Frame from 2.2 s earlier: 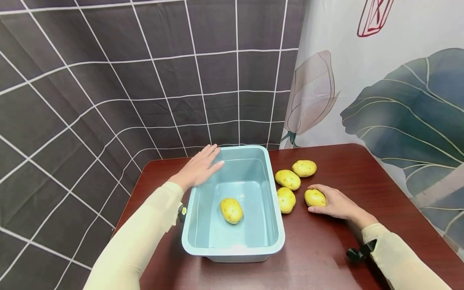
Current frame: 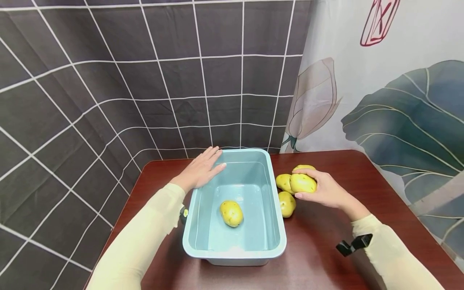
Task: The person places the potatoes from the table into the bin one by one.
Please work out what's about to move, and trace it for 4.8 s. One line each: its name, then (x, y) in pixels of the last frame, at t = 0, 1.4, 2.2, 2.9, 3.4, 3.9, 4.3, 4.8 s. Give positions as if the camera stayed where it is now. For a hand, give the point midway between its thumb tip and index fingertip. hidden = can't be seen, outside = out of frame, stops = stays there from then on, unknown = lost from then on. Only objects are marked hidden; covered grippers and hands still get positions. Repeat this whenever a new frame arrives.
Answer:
yellow potato: (303, 184) (262, 173) (241, 182) (227, 189) (222, 197) (226, 199) (227, 201) (250, 209)
right hand: (298, 185) (257, 177) (237, 186) (225, 196) (219, 203) (223, 205) stops

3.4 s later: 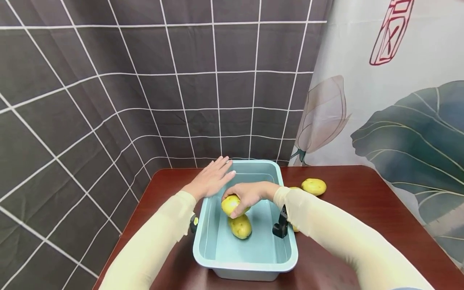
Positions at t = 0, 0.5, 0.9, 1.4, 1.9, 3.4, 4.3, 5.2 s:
yellow potato: (232, 205) (235, 208) (236, 210) (259, 219) stops
yellow potato: (296, 227) (296, 227) (296, 227) (296, 227) (296, 227) (296, 227) (296, 227) (299, 216)
right hand: (230, 212) (233, 214) (235, 216) (235, 214) (233, 211) (280, 195) (302, 209) (294, 219)

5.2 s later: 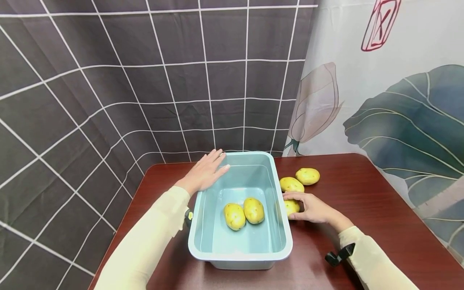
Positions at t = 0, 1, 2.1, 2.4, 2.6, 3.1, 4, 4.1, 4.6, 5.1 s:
yellow potato: (291, 207) (305, 211) (303, 213) (303, 212) (302, 212) (302, 211) (303, 201) (304, 200) (306, 194) (307, 192)
right hand: (288, 209) (306, 211) (299, 211) (297, 212) (297, 216) (296, 214) (297, 202) (297, 201) (299, 195) (298, 190)

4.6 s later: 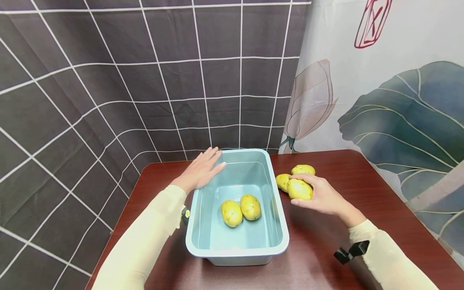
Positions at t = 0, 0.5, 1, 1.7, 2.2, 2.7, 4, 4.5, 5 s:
yellow potato: (300, 189) (300, 185) (288, 178) (259, 175) (247, 173) (236, 179) (230, 190) stops
right hand: (295, 191) (294, 187) (282, 180) (253, 178) (244, 179) (234, 185) (228, 197) (228, 196) (228, 193)

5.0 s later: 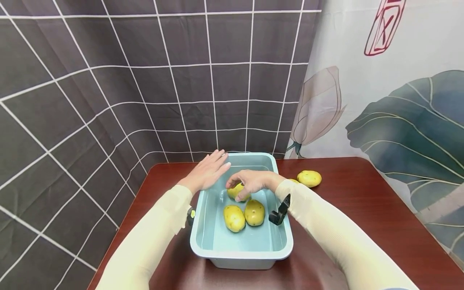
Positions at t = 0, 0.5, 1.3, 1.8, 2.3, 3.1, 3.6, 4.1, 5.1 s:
yellow potato: (294, 182) (294, 182) (294, 182) (294, 182) (294, 182) (294, 182) (294, 182) (294, 182) (303, 190)
right hand: (234, 195) (234, 194) (234, 194) (234, 194) (234, 193) (258, 187) (295, 182) (304, 181) (296, 186)

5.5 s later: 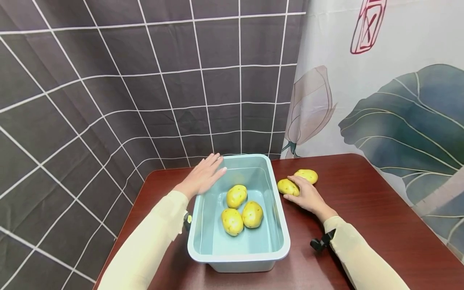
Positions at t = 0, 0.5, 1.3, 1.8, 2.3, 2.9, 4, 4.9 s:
yellow potato: (289, 188) (289, 188) (294, 196) (293, 197) (292, 196) (292, 197) (291, 181) (281, 176)
right hand: (290, 187) (290, 189) (298, 197) (293, 197) (291, 198) (290, 196) (289, 179) (279, 175)

